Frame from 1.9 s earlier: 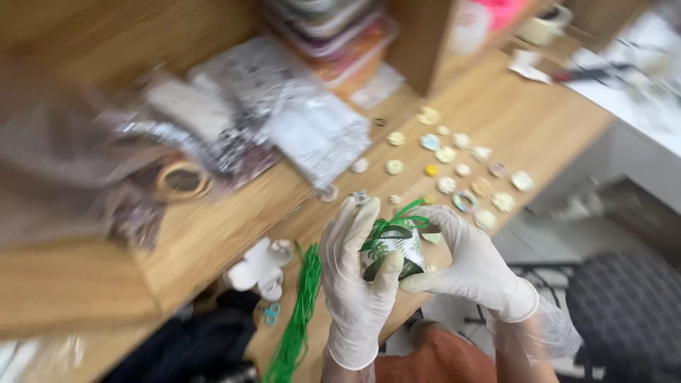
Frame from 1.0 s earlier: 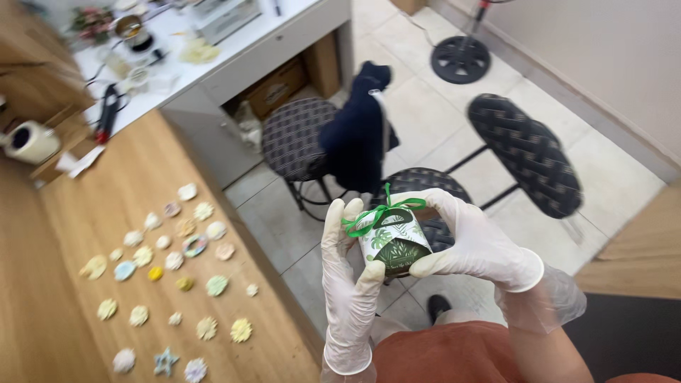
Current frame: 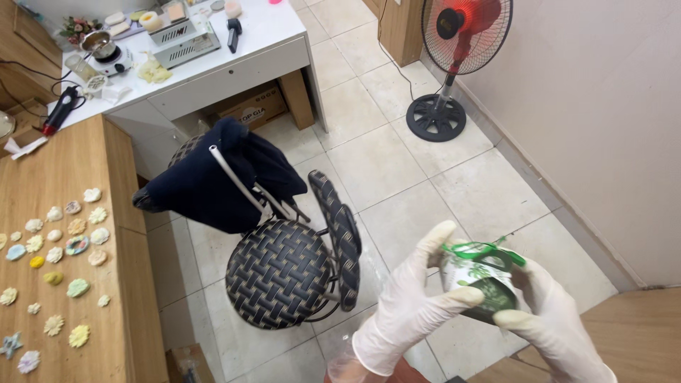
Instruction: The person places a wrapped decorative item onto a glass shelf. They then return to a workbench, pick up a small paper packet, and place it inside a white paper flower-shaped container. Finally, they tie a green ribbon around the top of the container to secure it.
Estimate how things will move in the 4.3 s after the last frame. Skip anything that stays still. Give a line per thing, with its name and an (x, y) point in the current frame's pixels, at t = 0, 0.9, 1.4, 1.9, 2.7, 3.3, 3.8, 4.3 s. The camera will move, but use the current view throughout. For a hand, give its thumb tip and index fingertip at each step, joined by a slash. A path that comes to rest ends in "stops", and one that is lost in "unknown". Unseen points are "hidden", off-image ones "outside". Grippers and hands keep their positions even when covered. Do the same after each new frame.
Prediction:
green and white gift box with ribbon: (480, 284) (520, 78) outside outside outside outside outside outside
left hand: (480, 299)/(444, 226) (530, 60)/(488, 49) outside outside outside outside outside outside
right hand: (495, 314)/(500, 257) (541, 100)/(522, 79) outside outside outside outside outside outside

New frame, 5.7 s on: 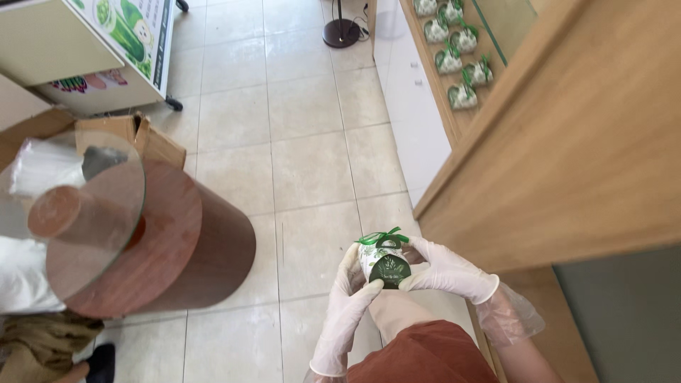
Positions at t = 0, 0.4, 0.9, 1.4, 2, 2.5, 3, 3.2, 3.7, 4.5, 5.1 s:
green and white gift box with ribbon: (384, 263) (342, 130) (317, 74) outside outside outside outside outside outside outside outside
left hand: (379, 284)/(357, 247) (333, 132)/(320, 121) (306, 64)/(308, 61) outside outside outside outside outside outside outside outside
right hand: (402, 289)/(392, 245) (354, 135)/(348, 111) (326, 29)/(328, 31) outside outside outside outside outside outside outside outside

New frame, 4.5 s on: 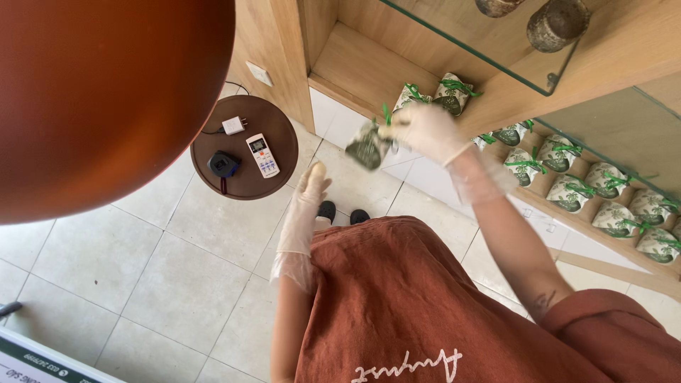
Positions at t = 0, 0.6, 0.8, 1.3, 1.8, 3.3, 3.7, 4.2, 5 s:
green and white gift box with ribbon: (368, 146) (398, 62) (397, 66) (395, 66) (396, 65) (400, 64) (400, 64) hidden hidden
left hand: (322, 172)/(319, 167) (281, 212)/(289, 206) (282, 214)/(291, 209) (281, 218)/(289, 212) (282, 221)/(290, 215) (422, 198)/(417, 191) outside outside outside
right hand: (382, 133)/(394, 135) (398, 57)/(409, 49) (398, 56)/(413, 49) (396, 52)/(410, 52) (399, 57)/(416, 49) (506, 281)/(510, 272) outside outside outside

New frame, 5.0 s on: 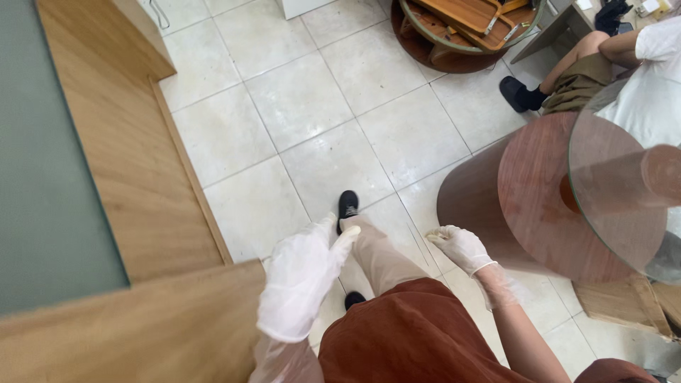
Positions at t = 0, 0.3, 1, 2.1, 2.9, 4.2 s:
left hand: (357, 232)/(332, 226) (304, 130)/(291, 132) outside/(155, 10) outside outside outside
right hand: (431, 238)/(431, 237) (393, 141)/(396, 143) outside outside outside outside

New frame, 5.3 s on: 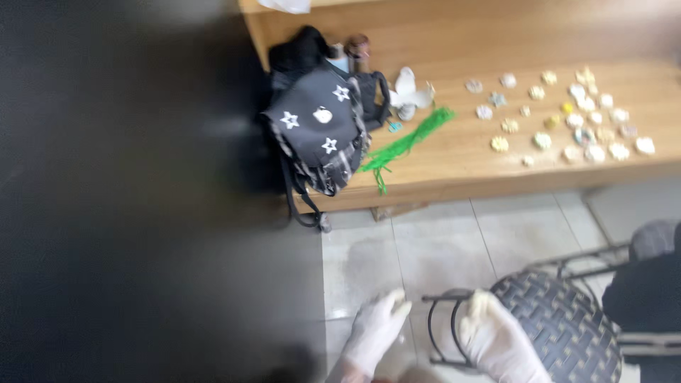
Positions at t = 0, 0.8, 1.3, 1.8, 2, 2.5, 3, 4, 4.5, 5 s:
small white printed paper packet: hidden outside outside outside outside outside outside outside (505, 67) (509, 85)
left hand: (406, 309)/(402, 303) (410, 146)/(406, 141) (463, 111)/(461, 109) (493, 61)/(497, 53) (513, 33)/(516, 20) outside outside outside (511, 59)/(514, 61) (514, 78)/(512, 83)
right hand: (484, 298)/(476, 305) (506, 90)/(497, 89) outside outside outside outside outside outside (550, 59)/(547, 59) (526, 71)/(519, 59)

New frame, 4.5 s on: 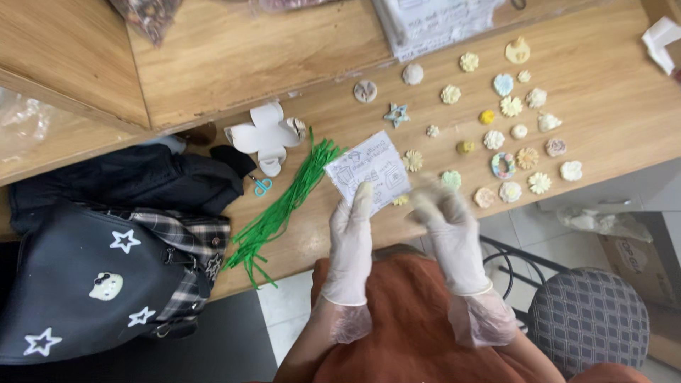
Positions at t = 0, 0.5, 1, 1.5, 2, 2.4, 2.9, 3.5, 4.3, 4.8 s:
small white printed paper packet: (368, 173) (375, 207) (370, 205) (336, 201) (342, 178) (352, 166) (348, 169) (330, 195) (315, 208) (316, 217)
left hand: (366, 191)/(376, 177) (375, 216)/(379, 202) (353, 206)/(364, 202) (321, 194)/(330, 185) (356, 189)/(323, 163) (352, 190)/(322, 168) (341, 189)/(320, 168) (314, 199)/(309, 179) (317, 214)/(283, 198) (298, 216)/(290, 201)
right hand: (421, 201)/(422, 185) (392, 205)/(381, 184) (399, 174)/(394, 176) (370, 189)/(357, 176) (367, 188)/(370, 174) (360, 189)/(352, 177) (356, 199)/(345, 191) (341, 204)/(338, 184) (327, 215)/(328, 206) (325, 214)/(330, 209)

